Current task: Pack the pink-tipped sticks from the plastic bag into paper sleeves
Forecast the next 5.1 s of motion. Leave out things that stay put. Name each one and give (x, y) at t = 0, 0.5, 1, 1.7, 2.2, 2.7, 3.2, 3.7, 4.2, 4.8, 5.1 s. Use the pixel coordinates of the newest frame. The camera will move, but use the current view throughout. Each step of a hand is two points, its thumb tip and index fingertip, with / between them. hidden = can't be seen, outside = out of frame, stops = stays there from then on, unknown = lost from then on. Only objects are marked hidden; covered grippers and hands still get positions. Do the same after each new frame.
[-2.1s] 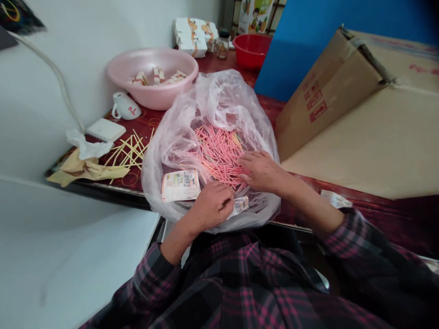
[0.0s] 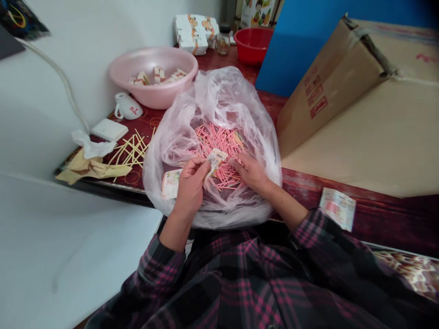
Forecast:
printed paper sleeve: (216, 161) (220, 173) (225, 174) (233, 171) (235, 173) (237, 175) (237, 177) (234, 175) (232, 169) (228, 168) (238, 170)
bunch of pink sticks: hidden (240, 174) (244, 152) (242, 173) (275, 147) (262, 151) (259, 155) (248, 160) (238, 165) (229, 171) (236, 175)
left hand: (213, 161)/(206, 165) (219, 168)/(214, 172) (222, 172)/(214, 172) (228, 175)/(225, 175) (230, 172)/(221, 171) (235, 171)/(224, 171) (236, 170)/(226, 171) (236, 170)/(226, 170) (234, 165)/(225, 168) (236, 167)/(224, 156) (240, 168)/(234, 168)

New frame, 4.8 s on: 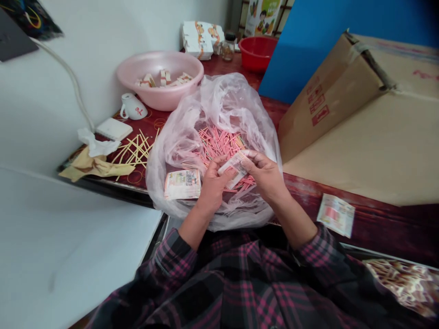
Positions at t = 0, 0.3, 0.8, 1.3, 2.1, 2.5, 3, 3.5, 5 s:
printed paper sleeve: (233, 170) (242, 172) (254, 171) (308, 194) (328, 214) stops
printed paper sleeve: hidden hidden hidden hidden (189, 180) (228, 178) (221, 192) (221, 196) (221, 185)
bunch of pink sticks: (233, 174) (240, 177) (245, 175) (306, 197) hidden hidden hidden hidden hidden
bunch of pink sticks: hidden hidden hidden hidden hidden hidden hidden (217, 167) (243, 151)
left hand: (240, 170)/(228, 159) (243, 171)/(237, 171) (239, 167)/(235, 170) (217, 171)/(217, 166) (187, 170)/(185, 176) (226, 181)/(220, 170) (218, 190)/(221, 182) (217, 191)/(220, 195) (215, 179)/(217, 182)
right hand: (238, 159)/(238, 154) (240, 162)/(239, 160) (249, 160)/(238, 163) (309, 180)/(300, 177) (245, 181)/(238, 180) (229, 179)/(233, 187) (224, 191)/(233, 200) (218, 171)/(214, 170) (235, 158)/(235, 164)

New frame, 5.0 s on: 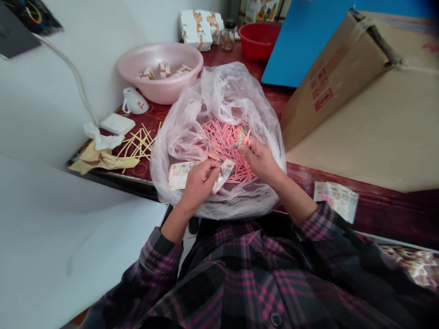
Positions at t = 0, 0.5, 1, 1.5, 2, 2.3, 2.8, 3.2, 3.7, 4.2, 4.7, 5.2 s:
printed paper sleeve: (223, 175) (235, 177) (231, 169) (234, 170) (233, 170) (232, 168) (232, 168) (234, 169) (233, 172) (236, 168) (239, 173) (239, 167)
bunch of pink sticks: (244, 140) (256, 142) (263, 143) (259, 147) (269, 144) (252, 158) (257, 154) (255, 155) (255, 157) (254, 161) stops
left hand: (217, 169)/(219, 172) (230, 170)/(231, 175) (224, 164)/(224, 169) (227, 163)/(227, 167) (226, 165)/(228, 168) (226, 163)/(228, 168) (225, 164)/(226, 167) (226, 164)/(226, 163) (230, 167)/(226, 159) (233, 166)/(235, 166) (234, 168)/(235, 169) (237, 164)/(236, 169)
right hand: (236, 147)/(236, 154) (250, 138)/(248, 141) (257, 138)/(248, 144) (253, 143)/(242, 146) (258, 140)/(252, 148) (240, 158)/(244, 164) (246, 154)/(244, 165) (242, 154)/(241, 161) (240, 158)/(239, 164) (235, 161)/(242, 166) (238, 159)/(246, 169) (238, 161)/(253, 170)

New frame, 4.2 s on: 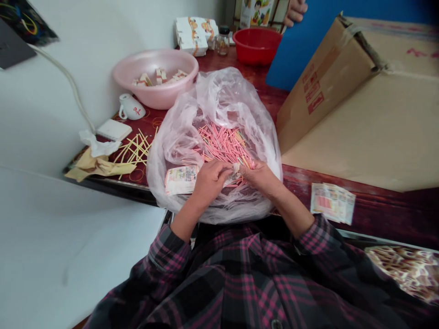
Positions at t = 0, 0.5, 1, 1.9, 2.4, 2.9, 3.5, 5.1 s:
bunch of pink sticks: (250, 164) (249, 164) (248, 165) (249, 158) (264, 146) (258, 150) (250, 155) hidden
left hand: (229, 170)/(231, 170) (230, 172)/(232, 172) (233, 168)/(232, 173) (228, 168)/(230, 171) (232, 167)/(231, 171) (232, 166)/(232, 169) (233, 167)/(234, 169) (230, 158)/(224, 159)
right hand: (231, 166)/(239, 170) (233, 163)/(242, 172) (233, 165)/(249, 173) (236, 158)/(247, 169) (265, 126)/(241, 142) unknown

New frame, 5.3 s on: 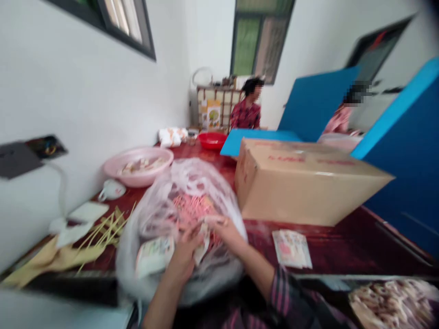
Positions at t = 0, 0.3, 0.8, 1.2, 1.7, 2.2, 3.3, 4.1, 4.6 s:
printed paper sleeve: (202, 242) (199, 245) (198, 241) (201, 236) (205, 230) (212, 236) (282, 250) stops
printed paper sleeve: hidden hidden hidden hidden hidden hidden (168, 250) (211, 251) (205, 253)
bunch of pink sticks: hidden (200, 248) (199, 244) (202, 243) (205, 238) (212, 243) hidden hidden hidden
left hand: (208, 233)/(205, 226) (204, 232)/(196, 227) (201, 233)/(192, 226) (200, 227)/(195, 226) (201, 226)/(200, 230) (209, 231)/(205, 238) (166, 236)/(168, 240) (208, 253)/(206, 242) (204, 247)/(199, 262)
right hand: (203, 221)/(201, 225) (216, 205)/(213, 208) (214, 209)/(214, 212) (204, 226)/(203, 229) (206, 227)/(204, 220) (209, 231)/(210, 228) (220, 235)/(216, 238) (213, 251)/(216, 249) (209, 232)/(218, 250)

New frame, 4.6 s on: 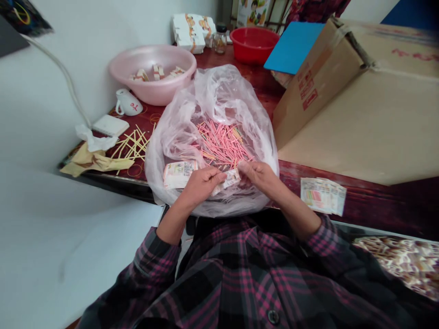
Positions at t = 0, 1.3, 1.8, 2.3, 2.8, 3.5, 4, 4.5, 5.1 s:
printed paper sleeve: (228, 179) (235, 183) (233, 183) (227, 164) (243, 177) (226, 166) (230, 167) (229, 169) (227, 162)
bunch of pink sticks: hidden (232, 159) (240, 154) (248, 144) (254, 141) (263, 135) (260, 136) (246, 146) (231, 156)
left hand: (228, 174)/(220, 186) (232, 181)/(228, 189) (230, 179)/(230, 185) (222, 162)/(222, 164) (240, 169)/(244, 174) (223, 162)/(219, 163) (228, 160)/(222, 161) (227, 159)/(222, 161) (227, 157)/(220, 160)
right hand: (236, 161)/(241, 180) (232, 160)/(233, 166) (232, 152)/(237, 158) (235, 145)/(235, 151) (227, 161)/(227, 162) (250, 133)/(245, 138) (254, 129)/(243, 128) unknown

